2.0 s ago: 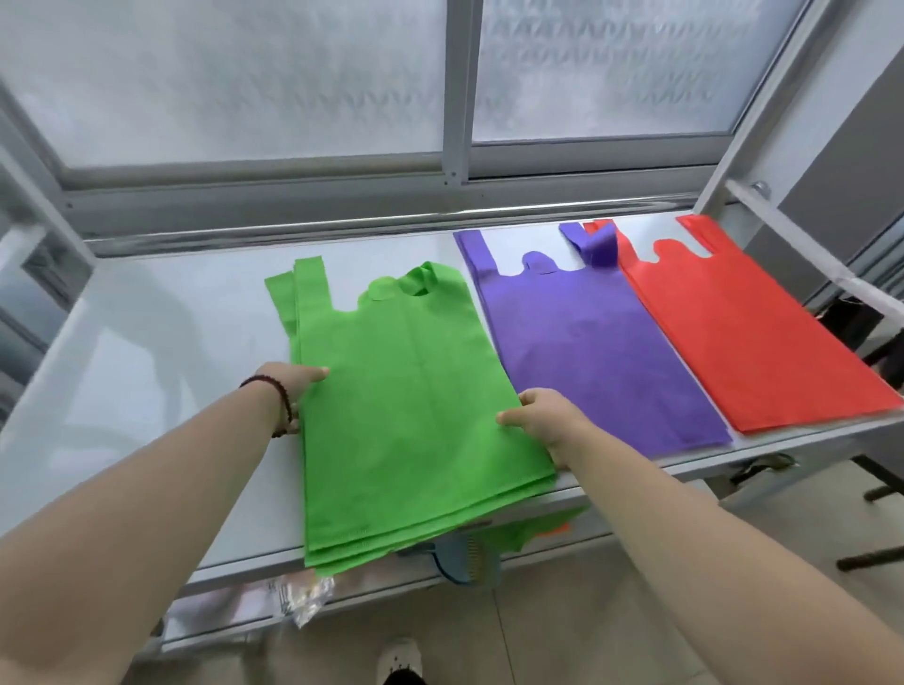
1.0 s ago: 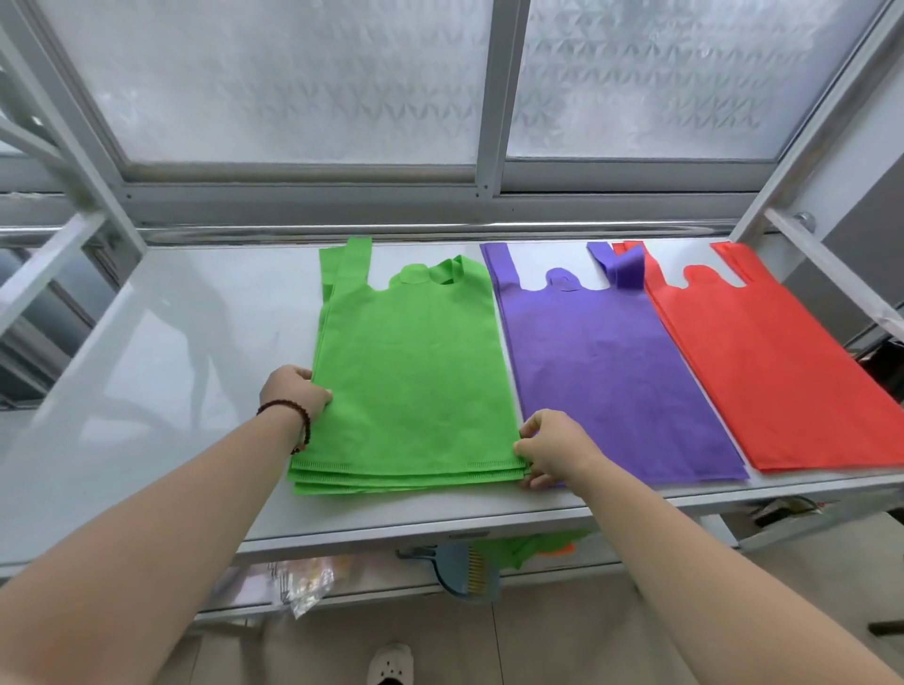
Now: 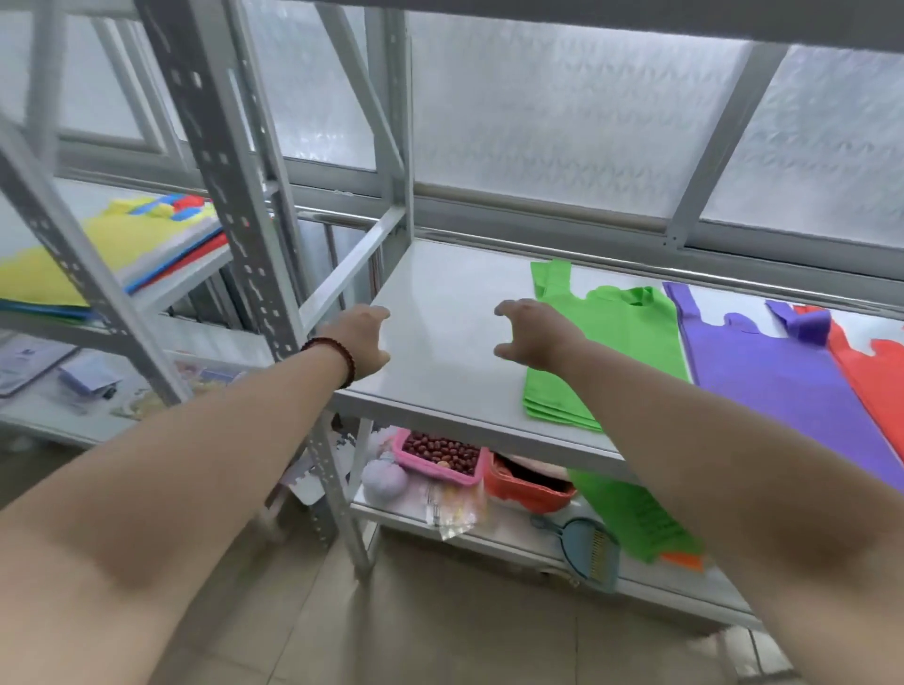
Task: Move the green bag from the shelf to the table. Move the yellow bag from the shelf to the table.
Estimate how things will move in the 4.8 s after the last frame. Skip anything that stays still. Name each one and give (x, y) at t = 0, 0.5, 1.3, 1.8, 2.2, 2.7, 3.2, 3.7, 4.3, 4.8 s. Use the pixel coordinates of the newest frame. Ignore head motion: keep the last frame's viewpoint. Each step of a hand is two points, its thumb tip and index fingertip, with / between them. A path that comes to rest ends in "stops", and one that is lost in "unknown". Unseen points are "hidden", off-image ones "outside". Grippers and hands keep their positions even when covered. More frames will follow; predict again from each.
yellow fabric bag: (92, 251) (92, 251) (92, 251) (92, 251) (92, 251) (93, 258) (73, 256) (62, 248) (68, 254) outside
left hand: (385, 351)/(386, 311) (34, 409)/(40, 358) outside outside outside/(16, 250) (51, 271)/(66, 256) (41, 267)/(45, 250) (42, 268)/(43, 249) (27, 264)/(34, 273) outside
right hand: (497, 346)/(497, 306) (173, 391)/(179, 345) outside outside/(10, 247) (54, 285)/(90, 270) (107, 275)/(127, 269) (73, 272)/(87, 277) (42, 273)/(43, 274) (46, 277)/(59, 276) outside

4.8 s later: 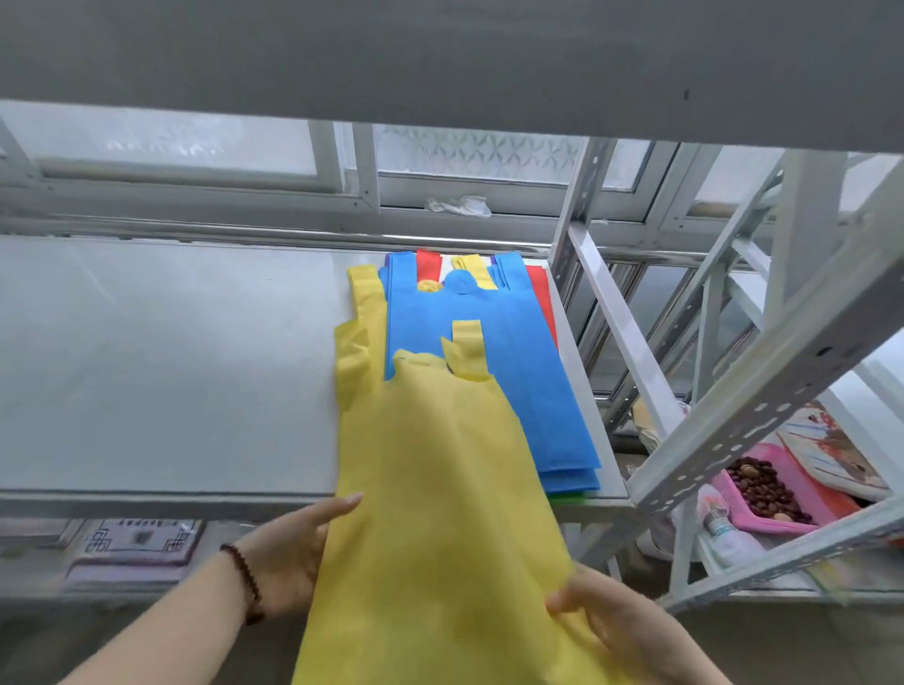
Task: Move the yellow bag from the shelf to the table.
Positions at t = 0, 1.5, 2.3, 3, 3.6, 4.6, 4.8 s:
yellow fabric bag: (438, 530) (657, 641) outside outside outside (897, 419) (871, 402)
left hand: (372, 508)/(391, 547) (580, 528)/(608, 455) outside outside outside outside/(849, 384) (879, 380)/(820, 370)
right hand: (549, 653)/(493, 590) outside unknown

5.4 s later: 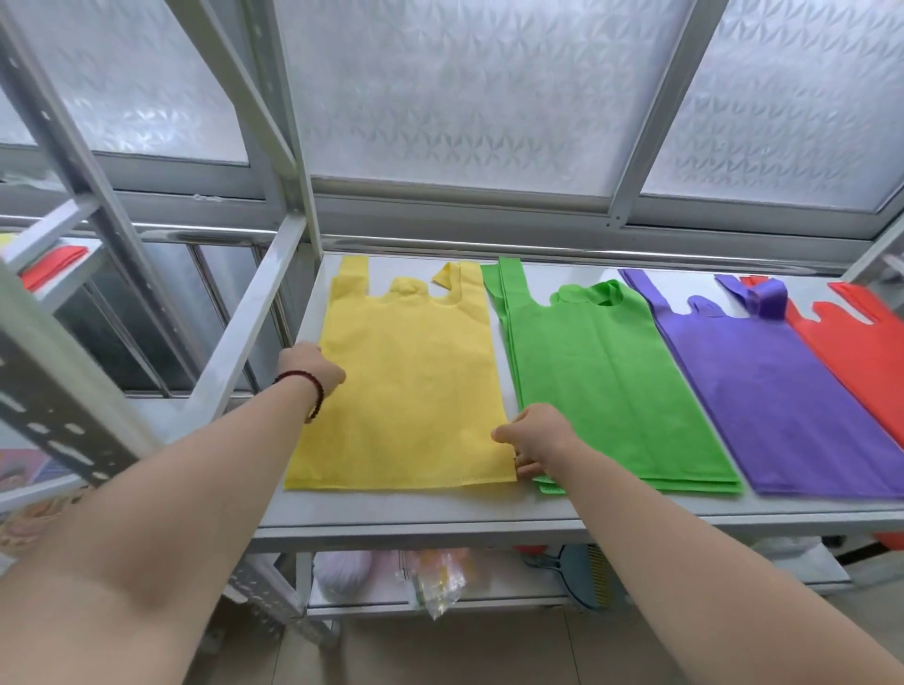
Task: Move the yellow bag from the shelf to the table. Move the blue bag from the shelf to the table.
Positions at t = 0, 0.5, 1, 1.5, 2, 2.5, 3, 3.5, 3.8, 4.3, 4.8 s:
left hand: (335, 373)/(329, 369) (341, 374)/(334, 329) (251, 488)/(248, 424) outside outside outside outside outside outside outside outside
right hand: (496, 431)/(510, 435) (488, 366)/(486, 312) (340, 458)/(332, 380) outside outside outside outside outside outside outside outside

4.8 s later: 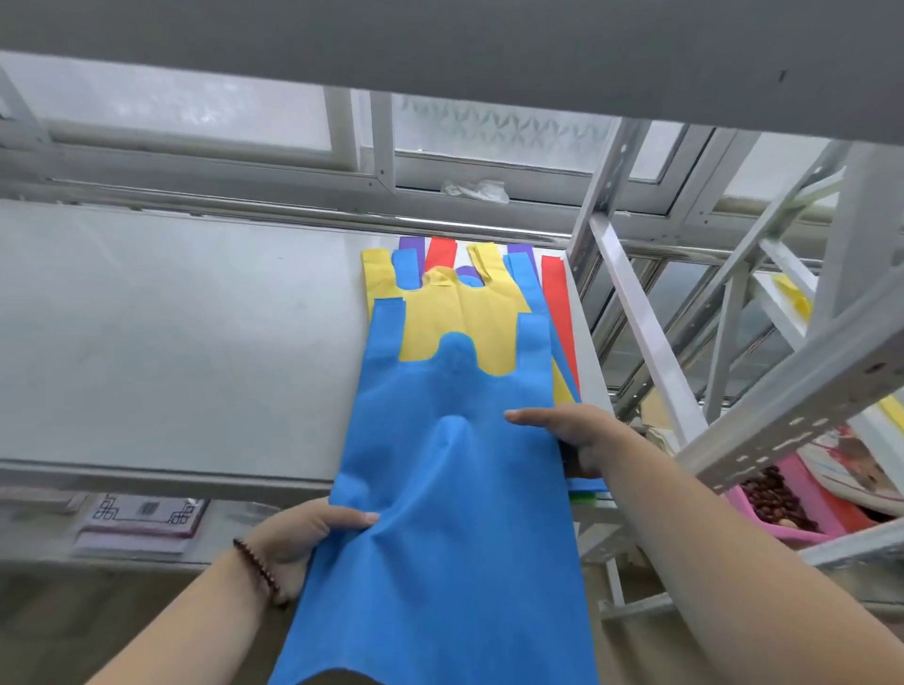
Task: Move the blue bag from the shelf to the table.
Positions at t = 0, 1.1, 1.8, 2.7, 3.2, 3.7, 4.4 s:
blue fabric bag: (445, 516) (191, 337) (184, 364) (198, 363) stops
yellow fabric bag: (463, 322) (463, 322) (463, 322) (464, 370) (462, 374) (463, 397) (440, 456)
left hand: (388, 547)/(413, 526) (73, 410)/(67, 368) (65, 424)/(43, 404) (401, 411)/(375, 385) (388, 427)/(360, 407) (363, 449)/(404, 497) (379, 525)/(380, 521)
right hand: (500, 422)/(508, 431) (281, 246)/(282, 205) (301, 328)/(322, 322) (526, 359)/(549, 348) (531, 403)/(529, 393) (540, 444)/(533, 434) (471, 366)/(486, 367)

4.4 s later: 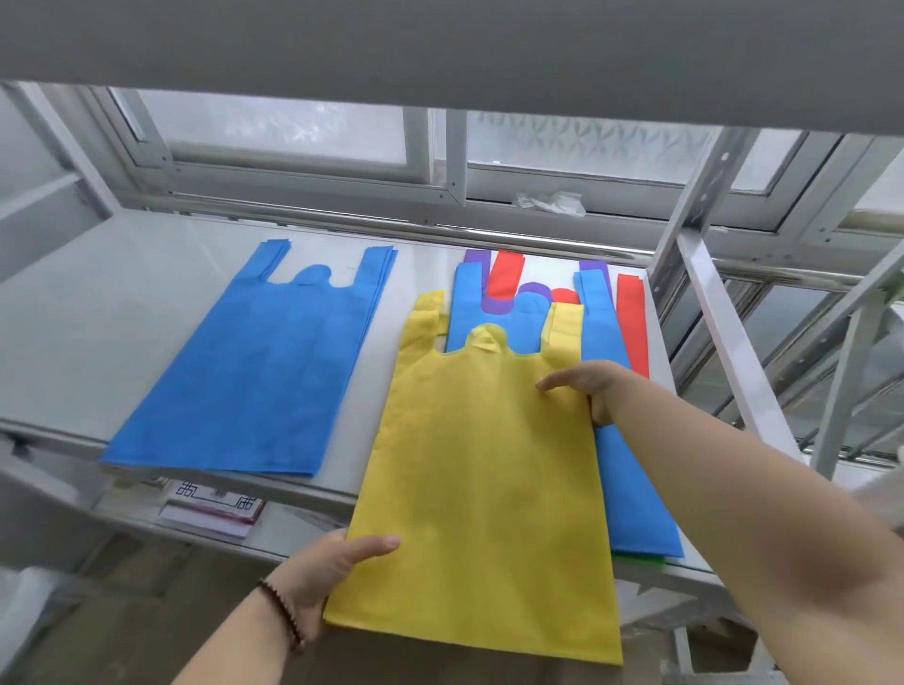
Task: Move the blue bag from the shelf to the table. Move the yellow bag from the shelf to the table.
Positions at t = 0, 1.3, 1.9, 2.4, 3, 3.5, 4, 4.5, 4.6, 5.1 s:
yellow fabric bag: (487, 487) hidden hidden hidden outside outside outside stops
left hand: (415, 557)/(419, 549) outside unknown
right hand: (529, 393)/(546, 393) outside unknown

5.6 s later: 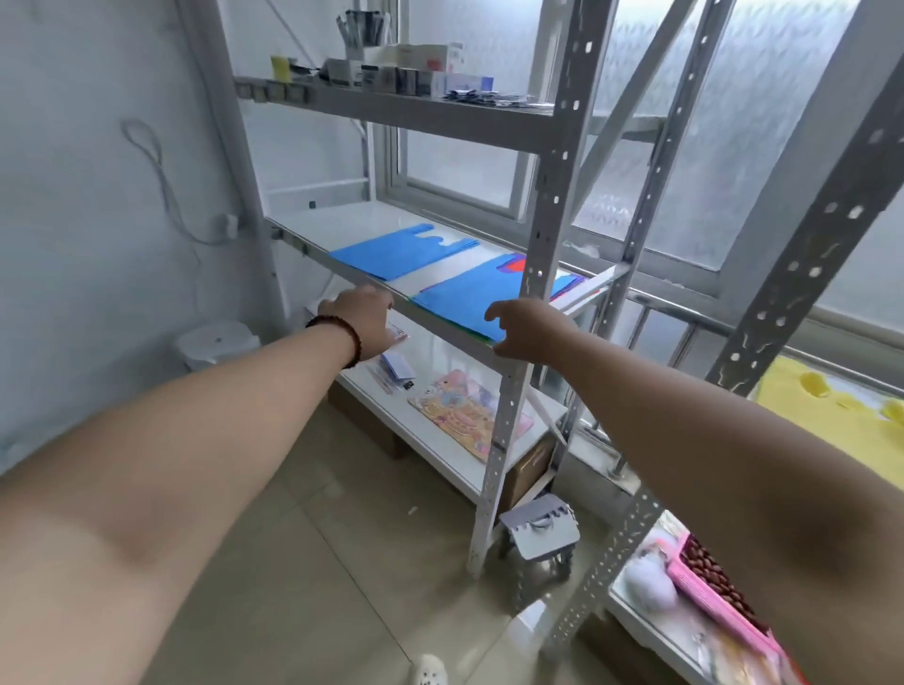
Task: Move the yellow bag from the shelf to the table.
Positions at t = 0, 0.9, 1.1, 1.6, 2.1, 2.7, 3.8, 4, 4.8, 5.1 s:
blue fabric bag: (477, 294) (477, 294) (477, 294) (477, 294) (475, 294) (469, 287) (416, 234) (396, 195) (384, 247) (387, 247)
left hand: (399, 331)/(389, 301) (416, 275)/(414, 266) (426, 279)/(428, 272) (454, 281)/(455, 281) (454, 291)/(456, 279) (447, 287)/(445, 278) (392, 234)/(401, 221) (375, 194)/(380, 167) (363, 242)/(363, 237) (387, 242)/(391, 239)
right hand: (497, 342)/(482, 313) (484, 272)/(484, 267) (498, 279)/(502, 273) (524, 302)/(537, 302) (519, 298)/(523, 297) (504, 289)/(514, 291) (476, 223)/(474, 211) (456, 183)/(460, 167) (428, 257)/(430, 258) (458, 261)/(466, 265)

